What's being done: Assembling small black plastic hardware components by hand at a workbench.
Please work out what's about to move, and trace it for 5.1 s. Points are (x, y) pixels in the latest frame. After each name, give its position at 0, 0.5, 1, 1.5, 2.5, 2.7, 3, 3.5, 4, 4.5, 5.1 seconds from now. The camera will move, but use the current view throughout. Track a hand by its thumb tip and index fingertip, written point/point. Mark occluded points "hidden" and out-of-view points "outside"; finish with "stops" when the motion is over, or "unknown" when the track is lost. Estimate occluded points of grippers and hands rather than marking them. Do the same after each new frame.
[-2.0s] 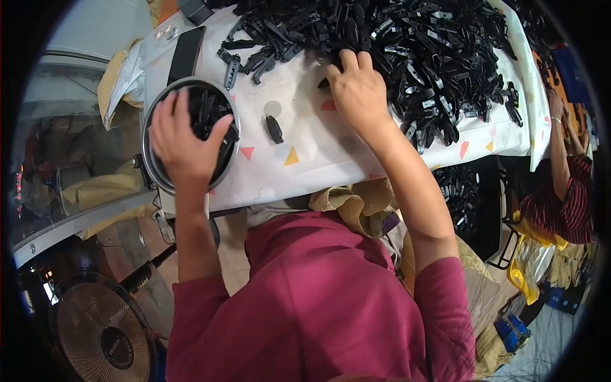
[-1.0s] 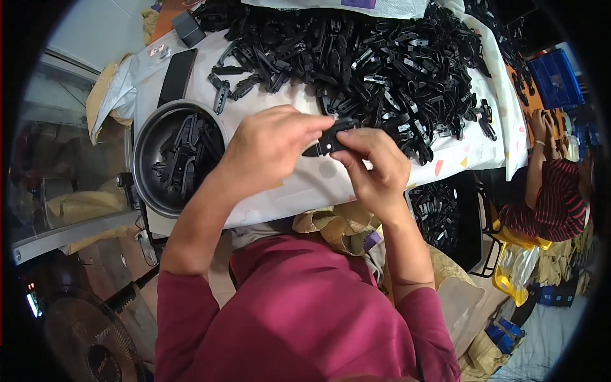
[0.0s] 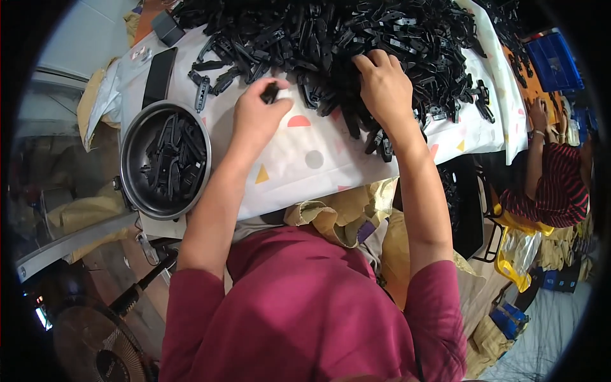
long black plastic clip base: (271, 93) (269, 98) (287, 159) (250, 129) (270, 105) (276, 116) (270, 137) (263, 170) hidden hidden hidden
short black plastic clip lever: (271, 93) (269, 98) (287, 159) (250, 129) (270, 105) (276, 116) hidden hidden hidden hidden hidden
long black plastic clip base: hidden (296, 102) (323, 143) (266, 115) (277, 102) (290, 111) hidden hidden hidden hidden hidden
short black plastic clip lever: hidden (339, 119) (323, 154) (266, 115) (277, 102) (290, 111) hidden hidden hidden hidden hidden
long black plastic clip base: hidden hidden hidden hidden (300, 108) (316, 125) (326, 126) (287, 164) hidden hidden hidden
short black plastic clip lever: hidden hidden hidden hidden (335, 119) (317, 139) (323, 141) (287, 168) hidden hidden hidden
short black plastic clip lever: hidden hidden hidden hidden hidden hidden hidden hidden hidden (361, 93) (310, 135)
left hand: (287, 99)/(285, 84) (297, 105)/(294, 102) (312, 171)/(313, 141) (278, 135)/(274, 110) (293, 114)/(291, 102) (307, 129)/(316, 115) (322, 153)/(322, 125) (283, 178)/(284, 153) (229, 99)/(221, 83) (249, 86)/(247, 77) (300, 141)/(290, 114)
right hand: (365, 73)/(365, 59) (345, 128)/(351, 109) (325, 165)/(334, 147) (358, 104)/(360, 87) (345, 136)/(347, 125) (331, 144)/(336, 131) (334, 151)/(340, 137) (299, 174)/(306, 149) (347, 82)/(355, 71) (357, 93)/(361, 76) (329, 145)/(334, 127)

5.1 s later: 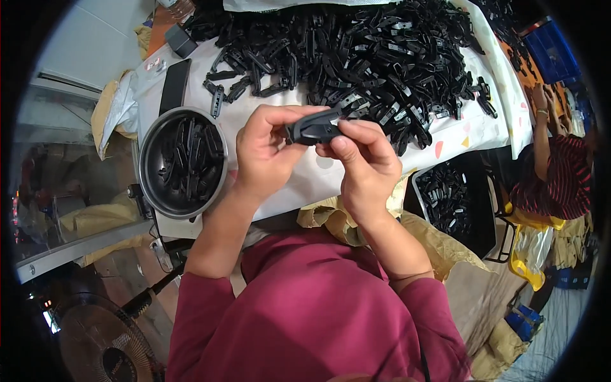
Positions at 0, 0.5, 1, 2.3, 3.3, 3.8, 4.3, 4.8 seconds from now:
long black plastic clip base: (313, 120) (301, 140) (300, 105) (295, 102) (275, 135) (238, 145) hidden hidden
short black plastic clip lever: (320, 132) (305, 146) (300, 105) hidden (275, 135) (238, 145) hidden hidden
long black plastic clip base: hidden hidden hidden (325, 101) (321, 122) (275, 140) hidden hidden
short black plastic clip lever: hidden hidden hidden (332, 115) (324, 134) (279, 151) hidden hidden
left hand: (311, 138)/(301, 113) (295, 149)/(296, 116) (308, 109)/(295, 106) (311, 92)/(316, 93) (321, 151)/(302, 118) (254, 148)/(245, 125) (244, 105)/(238, 102) (315, 105)/(321, 106)
right hand: (337, 141)/(341, 124) (318, 168)/(330, 147) (352, 108)/(351, 94) (338, 127)/(348, 113) (333, 140)/(354, 114) (306, 165)/(324, 121) (349, 96)/(355, 88) (350, 132)/(345, 117)

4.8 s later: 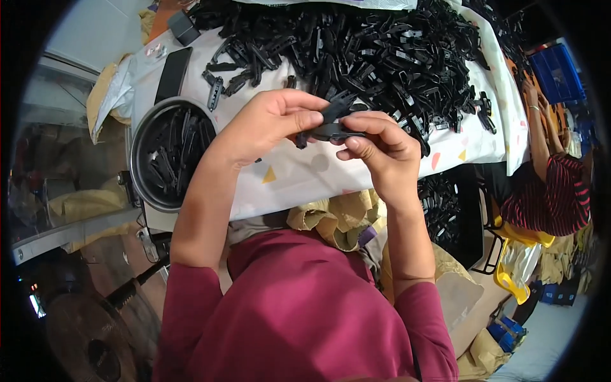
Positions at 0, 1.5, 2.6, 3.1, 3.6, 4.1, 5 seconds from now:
long black plastic clip base: (327, 116) (289, 103) hidden hidden hidden hidden hidden
short black plastic clip lever: (334, 132) (289, 103) hidden hidden hidden hidden hidden
long black plastic clip base: hidden (321, 110) (311, 108) (305, 172) (302, 207) hidden hidden
short black plastic clip lever: hidden (354, 110) (319, 115) hidden hidden hidden hidden
left hand: (317, 109)/(323, 109) (308, 96)/(307, 87) (297, 107)/(301, 85) (302, 202)/(301, 189) (312, 223)/(302, 202) (178, 160)/(158, 145) (312, 144)/(322, 126)
right hand: (350, 140)/(347, 124) (351, 124)/(353, 108) (324, 130)/(332, 110) (353, 185)/(352, 168) (353, 135)/(363, 119) (350, 122)/(352, 112) (337, 171)/(341, 152)

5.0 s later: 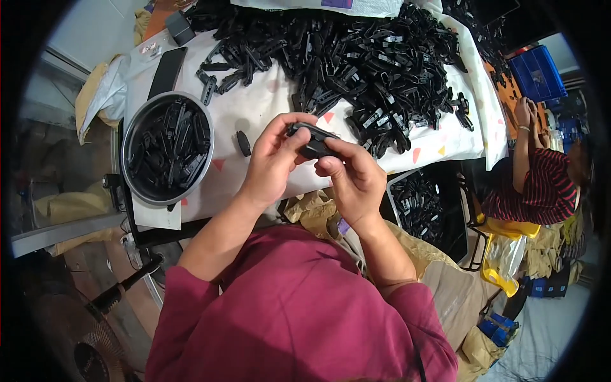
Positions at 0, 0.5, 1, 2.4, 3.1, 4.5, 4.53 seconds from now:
long black plastic clip base: (314, 133) (301, 144) (243, 122) (292, 121) hidden hidden hidden
short black plastic clip lever: (317, 148) (303, 154) (243, 122) hidden hidden hidden hidden
long black plastic clip base: hidden hidden hidden (327, 118) (336, 130) (302, 122) (298, 122)
left hand: (302, 130)/(310, 116) (302, 170)/(290, 137) (255, 113)/(255, 108) (311, 129)/(330, 109) (316, 158)/(331, 120) (314, 127)/(302, 124) (316, 129)/(308, 126)
right hand: (324, 158)/(328, 140) (308, 164)/(327, 132) (296, 123)/(296, 113) (337, 139)/(343, 125) (331, 154)/(351, 131) (366, 140)/(365, 129) (363, 142)/(362, 131)

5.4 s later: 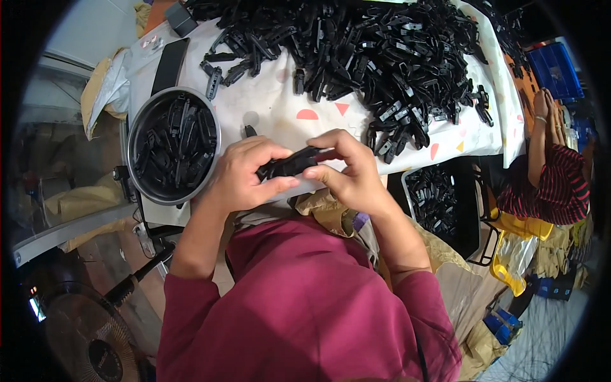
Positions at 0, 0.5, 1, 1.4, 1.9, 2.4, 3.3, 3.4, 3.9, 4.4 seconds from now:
long black plastic clip base: hidden hidden (345, 91) (339, 110) (296, 135) (251, 78) (323, 67) (333, 82) (305, 74) (286, 70)
short black plastic clip lever: hidden hidden (402, 102) (345, 125) (299, 141) (251, 78) (323, 67) (333, 82) hidden hidden
long black plastic clip base: hidden hidden hidden hidden hidden hidden (341, 92) (352, 106) (322, 135) (290, 70)
short black plastic clip lever: hidden hidden hidden hidden hidden (332, 104) (367, 110) (354, 119) (324, 140) (290, 70)
left hand: (291, 183)/(284, 159) (236, 111)/(231, 95) (335, 99)/(336, 94) (336, 125)/(334, 102) (290, 139)/(288, 125) (270, 69)/(264, 73) (346, 80)/(341, 77) (357, 98)/(356, 93) (317, 154)/(322, 125) (307, 72)/(297, 64)
right hand: (308, 172)/(314, 140) (344, 91)/(340, 78) (398, 107)/(397, 95) (354, 138)/(357, 118) (308, 153)/(317, 135) (340, 112)/(346, 103) (375, 122)/(377, 107) (366, 125)/(370, 111) (329, 148)/(340, 119) (350, 96)/(354, 94)

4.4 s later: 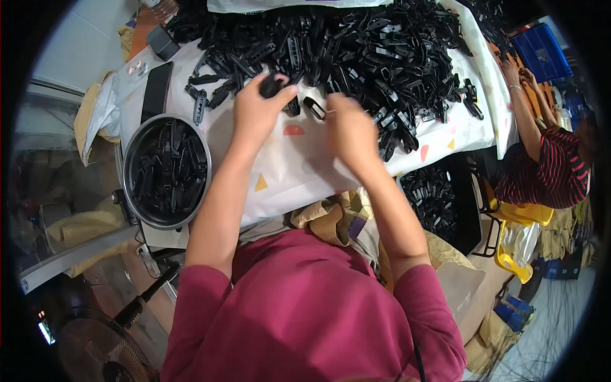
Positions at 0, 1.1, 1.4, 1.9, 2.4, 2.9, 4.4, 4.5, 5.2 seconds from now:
long black plastic clip base: (270, 87) (264, 87) (248, 117) (260, 129) (276, 145) (287, 151) hidden hidden hidden
long black plastic clip base: (275, 86) (270, 87) (255, 118) (269, 128) (286, 142) (297, 145) hidden hidden hidden
short black plastic clip lever: (275, 86) (259, 111) (255, 118) (269, 128) (286, 142) (297, 145) hidden hidden hidden
long black plastic clip base: hidden (286, 99) (267, 122) (288, 157) (300, 154) (317, 149) hidden hidden hidden
short black plastic clip lever: hidden hidden hidden hidden hidden hidden (328, 152) (329, 152) (340, 144)
left hand: (292, 88)/(281, 79) (287, 90)/(279, 84) (275, 126)/(260, 112) (282, 164)/(279, 150) (301, 155)/(305, 138) (318, 188)/(310, 147) (255, 85)/(242, 76) (251, 85)/(239, 76) (296, 129)/(307, 120)
right hand: (337, 107)/(341, 105) (364, 133)/(393, 108) (352, 118)/(368, 94) (342, 126)/(336, 114) (325, 172)/(325, 151) (321, 175)/(329, 162) (347, 149)/(353, 140) (340, 152)/(349, 144) (352, 154)/(341, 137)

